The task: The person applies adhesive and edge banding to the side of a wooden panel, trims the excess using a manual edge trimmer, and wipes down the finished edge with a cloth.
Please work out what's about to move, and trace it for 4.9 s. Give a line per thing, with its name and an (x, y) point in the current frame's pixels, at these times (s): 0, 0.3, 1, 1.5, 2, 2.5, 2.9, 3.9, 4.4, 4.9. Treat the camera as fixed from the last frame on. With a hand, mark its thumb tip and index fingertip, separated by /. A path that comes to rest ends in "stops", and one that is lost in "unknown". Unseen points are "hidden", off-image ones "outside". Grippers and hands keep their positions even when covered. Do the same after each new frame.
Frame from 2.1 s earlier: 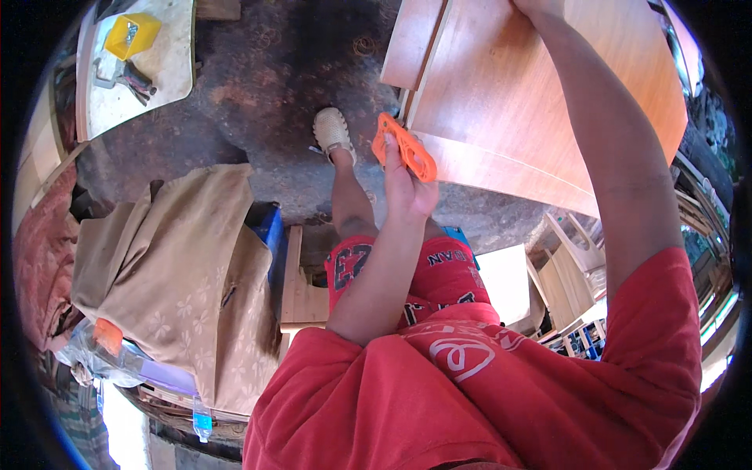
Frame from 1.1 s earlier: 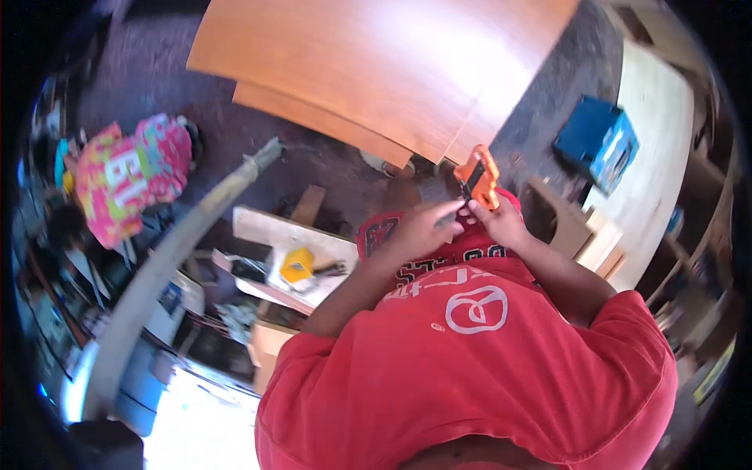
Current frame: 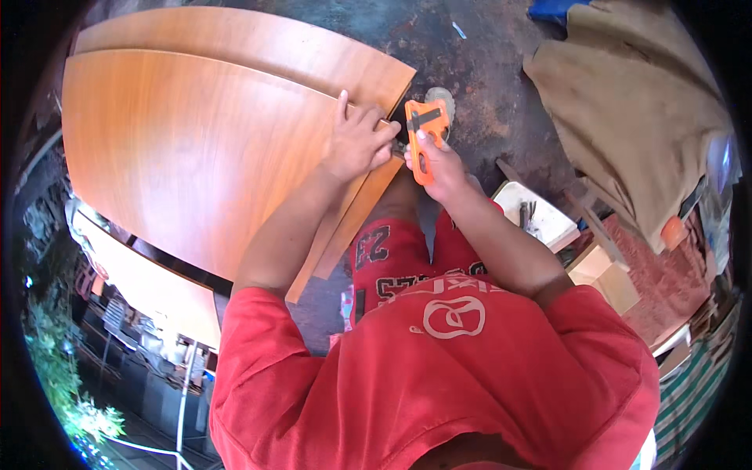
orange edge trimmer: (424, 132) (423, 136) (425, 142) (449, 134) (442, 96) (315, 82) (288, 85) (313, 87) stops
large laminated wooden panel: (206, 153) (194, 152) (183, 152) (188, 149) (189, 147) (201, 143) (203, 127) (204, 113) (197, 131) (197, 131)
left hand: (387, 143)/(396, 126) (388, 144)/(393, 123) (398, 121)/(384, 115) (392, 132)/(381, 124) (378, 123)/(364, 118) (261, 179)/(233, 180) (261, 273)/(261, 275) (259, 220)/(246, 236) (366, 160)/(365, 158) (340, 141)/(352, 149)
right hand: (422, 129)/(414, 131) (424, 129)/(412, 135) (428, 131)/(413, 135) (451, 128)/(440, 129) (438, 101)/(439, 95) (350, 87)/(348, 54) (313, 83)/(330, 85) (393, 91)/(399, 70) outside outside

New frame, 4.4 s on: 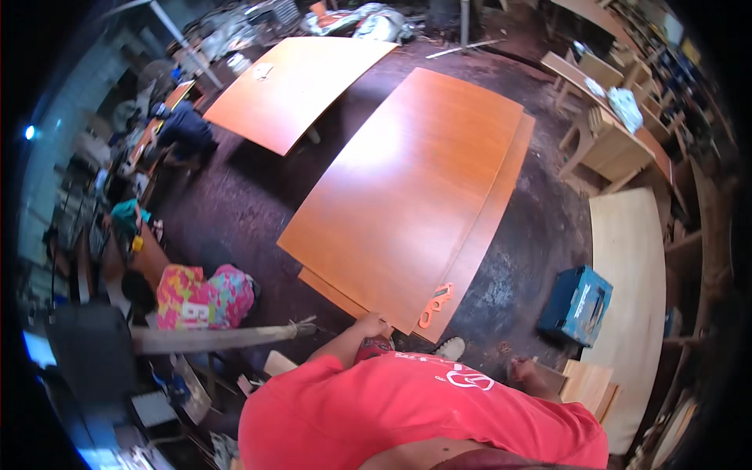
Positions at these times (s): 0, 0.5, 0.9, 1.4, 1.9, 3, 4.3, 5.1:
left hand: (387, 320)/(385, 318) (400, 306)/(392, 311) (471, 281)/(464, 292) (472, 199)/(466, 191) (465, 113)/(448, 104) (461, 112)/(446, 104) (501, 142)/(498, 144) (515, 75)/(512, 75)
right hand: (508, 358)/(510, 362) (547, 343)/(545, 348) (576, 293)/(579, 299) (576, 217)/(576, 222) (527, 117)/(527, 121) (520, 115)/(517, 118) (590, 120)/(589, 124) (580, 84)/(582, 89)

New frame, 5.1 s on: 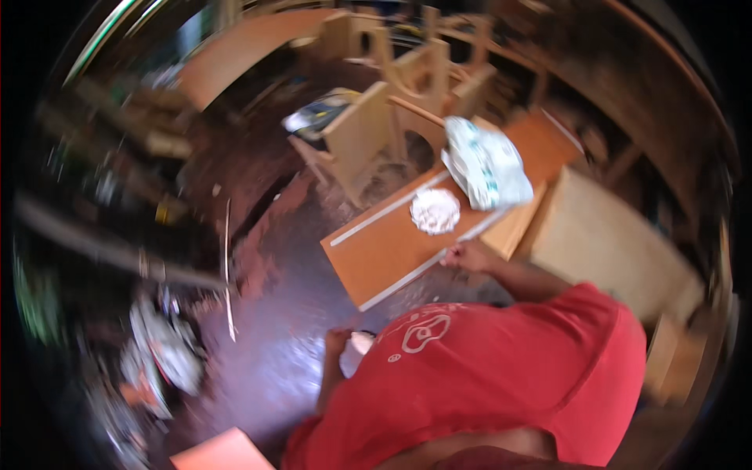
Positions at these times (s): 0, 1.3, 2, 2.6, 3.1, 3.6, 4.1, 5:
left hand: (351, 329)/(349, 332) (564, 275)/(563, 277) (642, 350)/(642, 349) (654, 435)/(658, 435) unknown
right hand: (442, 261)/(451, 263) (545, 422)/(540, 423) (579, 451)/(575, 454) unknown

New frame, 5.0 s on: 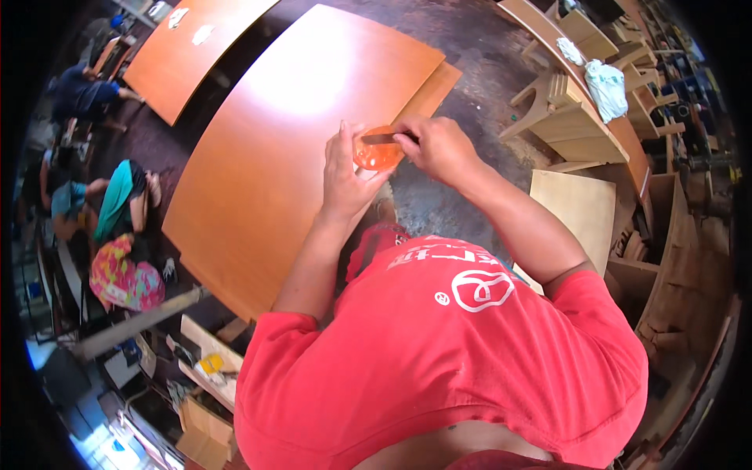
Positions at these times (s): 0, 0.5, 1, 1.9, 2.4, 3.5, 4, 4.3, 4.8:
large laminated wooden panel: (288, 153) (288, 153) (288, 153) (288, 153) (288, 153) (305, 164) (299, 157) (296, 152) (290, 151)
orange plastic adhesive cup: (377, 149) (406, 52) (450, 36) (381, 72) (387, 63) stops
flat metal spreader blade: (385, 139) (416, 25) (468, 14) (486, 63) (485, 61) (453, 56) stops
left hand: (389, 166)/(343, 118) (414, 72)/(384, 22) (456, 54)/(430, 10) (388, 84)/(368, 59) (440, 75)/(438, 81) (442, 73)/(444, 74) stops
right hand: (400, 137)/(404, 132) (430, 41)/(432, 40) (471, 38)/(467, 37) (488, 71)/(485, 71) (486, 72)/(483, 71) (459, 63)/(458, 64) (451, 64)/(451, 66) stops

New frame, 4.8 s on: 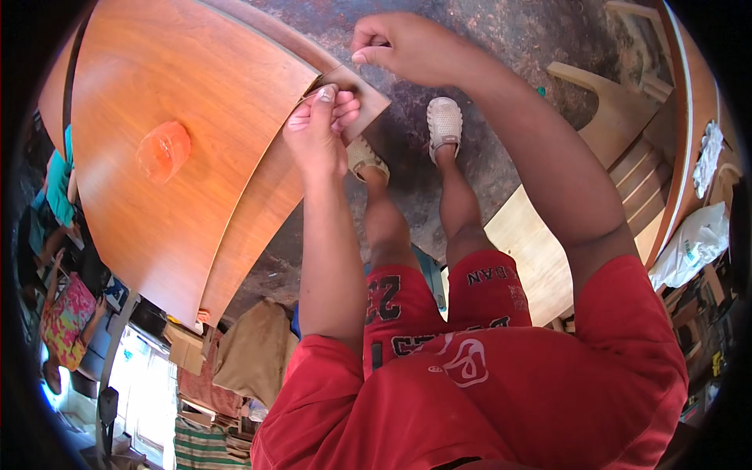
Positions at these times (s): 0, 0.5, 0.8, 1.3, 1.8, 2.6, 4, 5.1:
large laminated wooden panel: (176, 141) (171, 142) (169, 141) (169, 144) (173, 142) (209, 144) (220, 143) (217, 147)
flat metal spreader blade: (345, 66) (334, 63) (350, 60) (341, 70) (332, 64) (221, 80) (171, 125) (192, 154)
left hand: (326, 87)/(333, 85) (321, 87)/(330, 86) (319, 87)/(330, 85) (319, 87)/(331, 85) (322, 87)/(332, 86) (347, 81)/(356, 86) (366, 67)/(372, 65) (352, 74)/(354, 72)
right hand: (358, 55)/(363, 53) (355, 46)/(362, 47) (375, 49)/(379, 44) (367, 58)/(362, 52) (341, 59)/(341, 54) (245, 71)/(233, 64) (170, 117)/(185, 108) (184, 143)/(193, 128)

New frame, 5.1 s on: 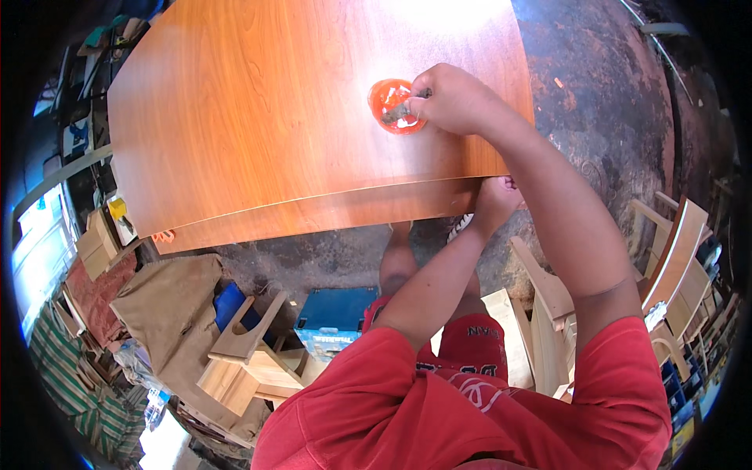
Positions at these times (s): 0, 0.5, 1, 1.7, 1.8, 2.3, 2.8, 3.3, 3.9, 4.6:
large laminated wooden panel: (305, 100) (311, 101) (352, 91) (425, 91) (426, 92) (424, 96) (418, 98) (427, 99) stops
flat metal spreader blade: (399, 112) (428, 103) (546, 150) (526, 171) (523, 168) (515, 167) (507, 164) (518, 165) (530, 170) (528, 166)
left hand: (531, 179)/(530, 178) (528, 177)/(527, 183) (515, 176)/(516, 180) (502, 166)/(502, 168) stops
right hand: (413, 101)/(419, 97) (454, 102)/(450, 110) (557, 160)/(546, 152) (538, 186)/(533, 179) (536, 181)/(533, 180) (527, 176)/(529, 180) (520, 174)/(520, 179) (530, 168)/(523, 171) (543, 174)/(534, 173) (542, 176)/(534, 178)

